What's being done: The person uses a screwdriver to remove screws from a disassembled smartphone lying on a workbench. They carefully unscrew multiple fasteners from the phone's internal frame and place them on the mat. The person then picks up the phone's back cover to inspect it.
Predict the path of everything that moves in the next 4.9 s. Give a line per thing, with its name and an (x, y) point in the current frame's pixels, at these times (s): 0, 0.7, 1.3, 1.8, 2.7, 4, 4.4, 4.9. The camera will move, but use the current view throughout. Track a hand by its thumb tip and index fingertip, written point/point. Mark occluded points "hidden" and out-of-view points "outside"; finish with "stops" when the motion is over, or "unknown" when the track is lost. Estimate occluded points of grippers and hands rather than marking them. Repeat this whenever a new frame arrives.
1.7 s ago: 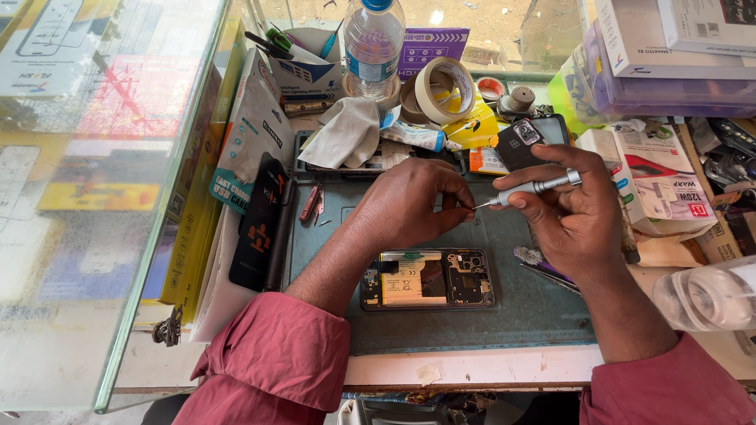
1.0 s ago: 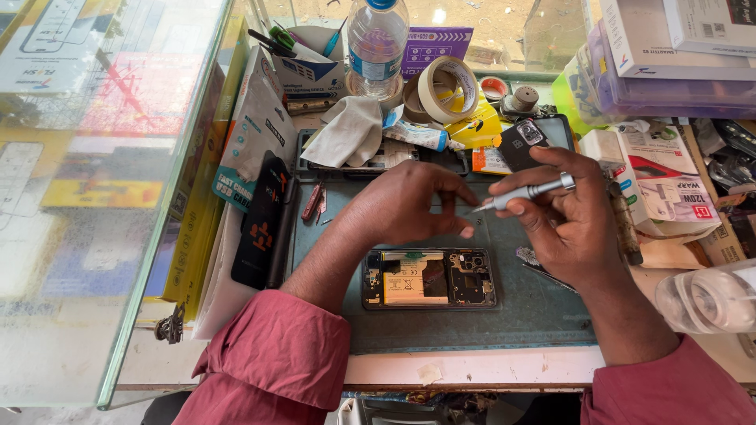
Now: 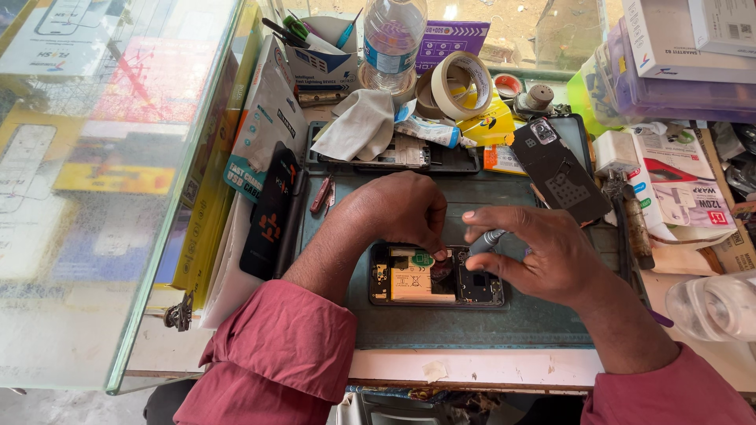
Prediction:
silver precision screwdriver: (486, 242) (495, 234) (487, 238) (488, 236) (487, 239) (520, 195) stops
left hand: (436, 262)/(422, 237) (434, 261)/(422, 238) (435, 261)/(421, 236) (434, 261)/(420, 236) (434, 262)/(422, 236) (449, 226)/(465, 222) (450, 225)/(465, 220) (456, 224)/(473, 207)
right hand: (470, 264)/(467, 216) (468, 259)/(465, 204) (466, 264)/(462, 206) (472, 255)/(464, 203) (473, 259)/(469, 212) (502, 207)/(510, 157) (499, 208)/(504, 160) (505, 204)/(518, 154)

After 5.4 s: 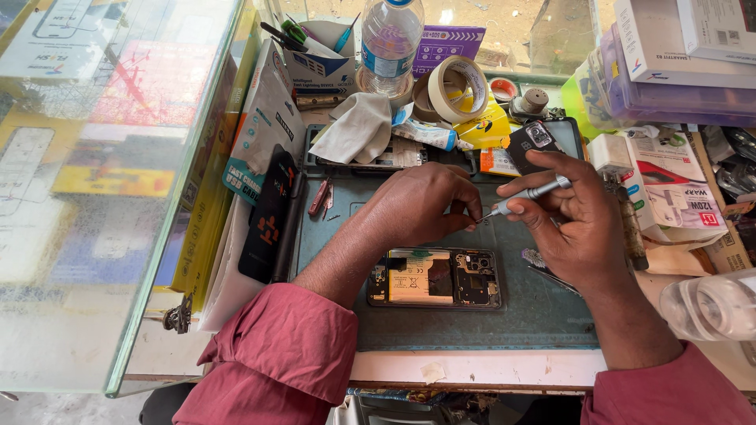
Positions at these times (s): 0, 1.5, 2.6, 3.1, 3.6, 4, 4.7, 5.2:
silver precision screwdriver: (528, 195) (557, 195) (497, 226) (492, 225) (491, 229) (496, 228) (496, 224) (498, 233)
left hand: (467, 227)/(472, 218) (486, 214)/(493, 219) (434, 263)/(428, 244) stops
right hand: (513, 203)/(533, 153) (544, 204)/(580, 156) (480, 241)/(478, 198) (477, 246)/(478, 187) (478, 248)/(473, 199) (476, 247)/(476, 196) (484, 248)/(479, 193) (477, 251)/(473, 195)

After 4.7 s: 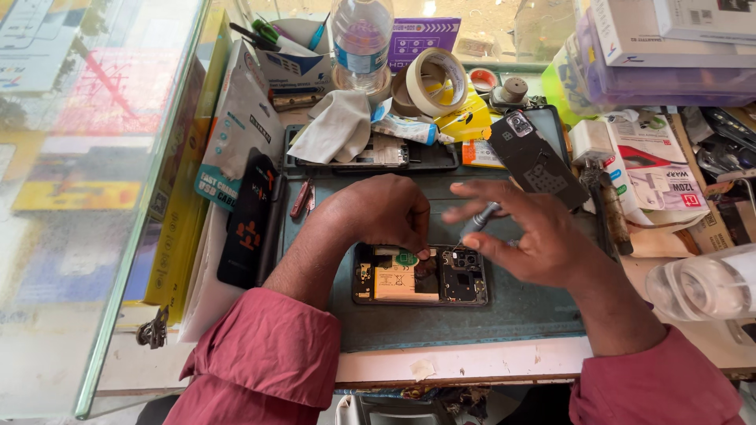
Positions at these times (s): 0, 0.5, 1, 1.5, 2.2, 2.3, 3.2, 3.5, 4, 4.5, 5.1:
silver precision screwdriver: (480, 220) (481, 228) (478, 232) (525, 181) (506, 189) (505, 189) (531, 187) (535, 185) (545, 181) (545, 181) (537, 189)
left hand: (421, 261)/(414, 242) (423, 260)/(416, 241) (423, 261)/(419, 242) (446, 237)/(464, 217) (431, 229)/(464, 210) (432, 230)/(464, 210) (462, 213)/(461, 203) (465, 205)/(466, 201) (471, 196)/(468, 195) (469, 197)/(468, 198) (476, 222)/(475, 211)
right hand: (469, 244)/(460, 189) (462, 247)/(454, 192) (462, 256)/(458, 199) (498, 192)/(523, 139) (484, 202)/(498, 149) (482, 204)/(495, 151) (503, 198)/(537, 144) (513, 195)/(552, 140) (526, 190)/(572, 140) (527, 190)/(571, 139) (514, 202)/(550, 141)

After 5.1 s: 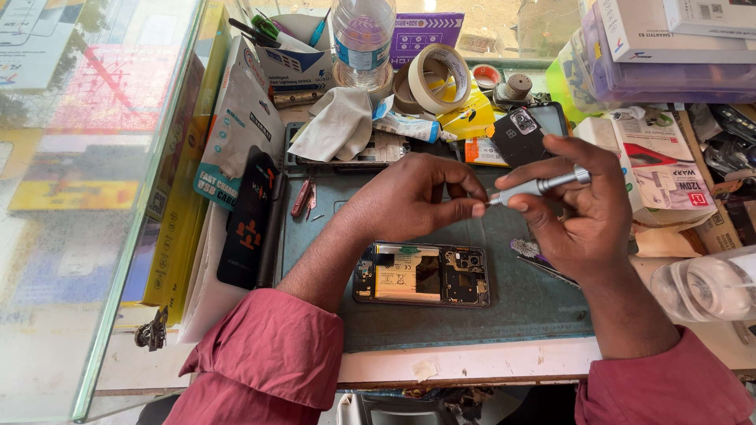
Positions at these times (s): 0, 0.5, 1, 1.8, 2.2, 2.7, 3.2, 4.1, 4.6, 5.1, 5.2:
silver precision screwdriver: (539, 187) (526, 202) (503, 236) (494, 226) (490, 234) (498, 230) stops
left hand: (478, 221)/(476, 209) (440, 276)/(430, 248) (430, 269)/(421, 246) stops
right hand: (516, 200)/(552, 138) (499, 219)/(522, 161) (482, 246)/(500, 195) (474, 238)/(483, 191) (481, 244)/(477, 201) (483, 244)/(487, 198) (481, 253)/(487, 205) (474, 247)/(484, 191) (476, 250)/(478, 201) stops

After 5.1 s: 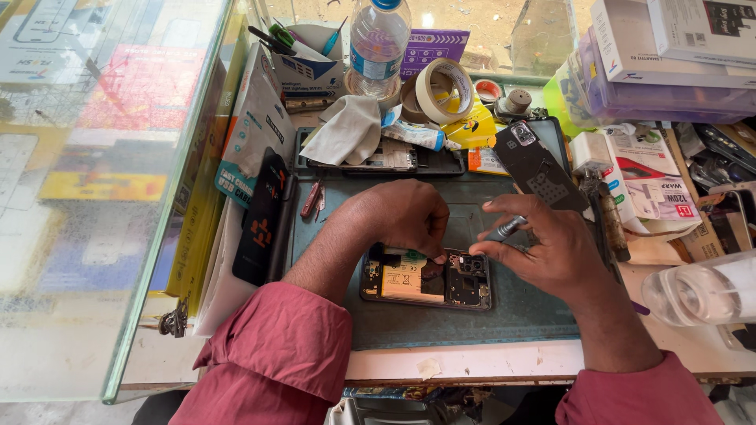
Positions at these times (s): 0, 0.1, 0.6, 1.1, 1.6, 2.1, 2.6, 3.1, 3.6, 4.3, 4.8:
silver precision screwdriver: (503, 231) (502, 230) (502, 230) (502, 230) (533, 189) (514, 192) (525, 188) (528, 201) (545, 205) (550, 205) (526, 230)
left hand: (437, 265)/(426, 243) (436, 265)/(426, 244) (436, 266)/(425, 244) (438, 264)/(429, 243) (446, 243)/(467, 215) (439, 239)/(466, 222) (453, 230)/(462, 214) (470, 214)/(468, 204) (475, 215)/(479, 210) (484, 221)/(488, 219) (452, 296)/(459, 229)
right hand: (479, 251)/(490, 205) (481, 249)/(489, 203) (478, 250)/(495, 207) (485, 244)/(494, 203) (511, 193)/(538, 159) (500, 199)/(514, 169) (512, 195)/(532, 163) (513, 209)/(538, 180) (534, 211)/(566, 176) (536, 212)/(572, 176) (506, 238)/(528, 201)

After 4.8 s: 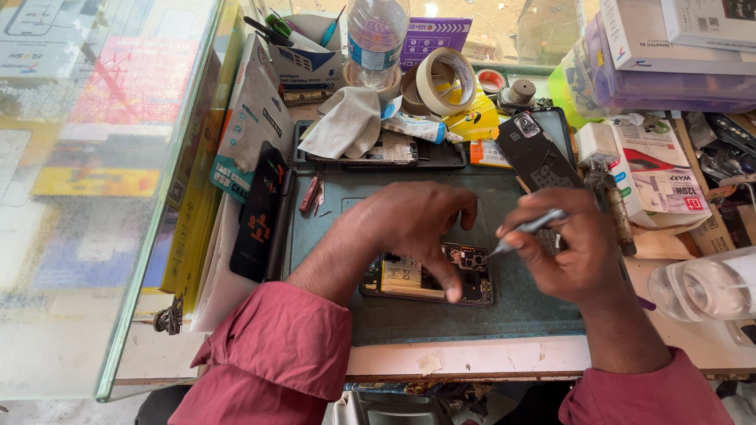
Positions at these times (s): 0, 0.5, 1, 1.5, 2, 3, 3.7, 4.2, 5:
silver precision screwdriver: (528, 229) (503, 243) (498, 251) (494, 251) (498, 244) (493, 252) (499, 248) stops
left hand: (452, 297)/(459, 227) (441, 301)/(450, 232) (457, 252)/(446, 226) (458, 216)/(458, 202) (462, 227)/(477, 209) (460, 210)/(458, 205) (460, 205)/(451, 195) (458, 203)/(461, 200) (458, 211)/(459, 207)
right hand: (508, 237)/(531, 199) (483, 254)/(493, 225) (498, 258)/(489, 220) (491, 268)/(482, 226) (483, 268)/(484, 216) (488, 268)/(476, 229) (490, 265)/(480, 219) (480, 273)/(477, 213) (483, 268)/(479, 209)

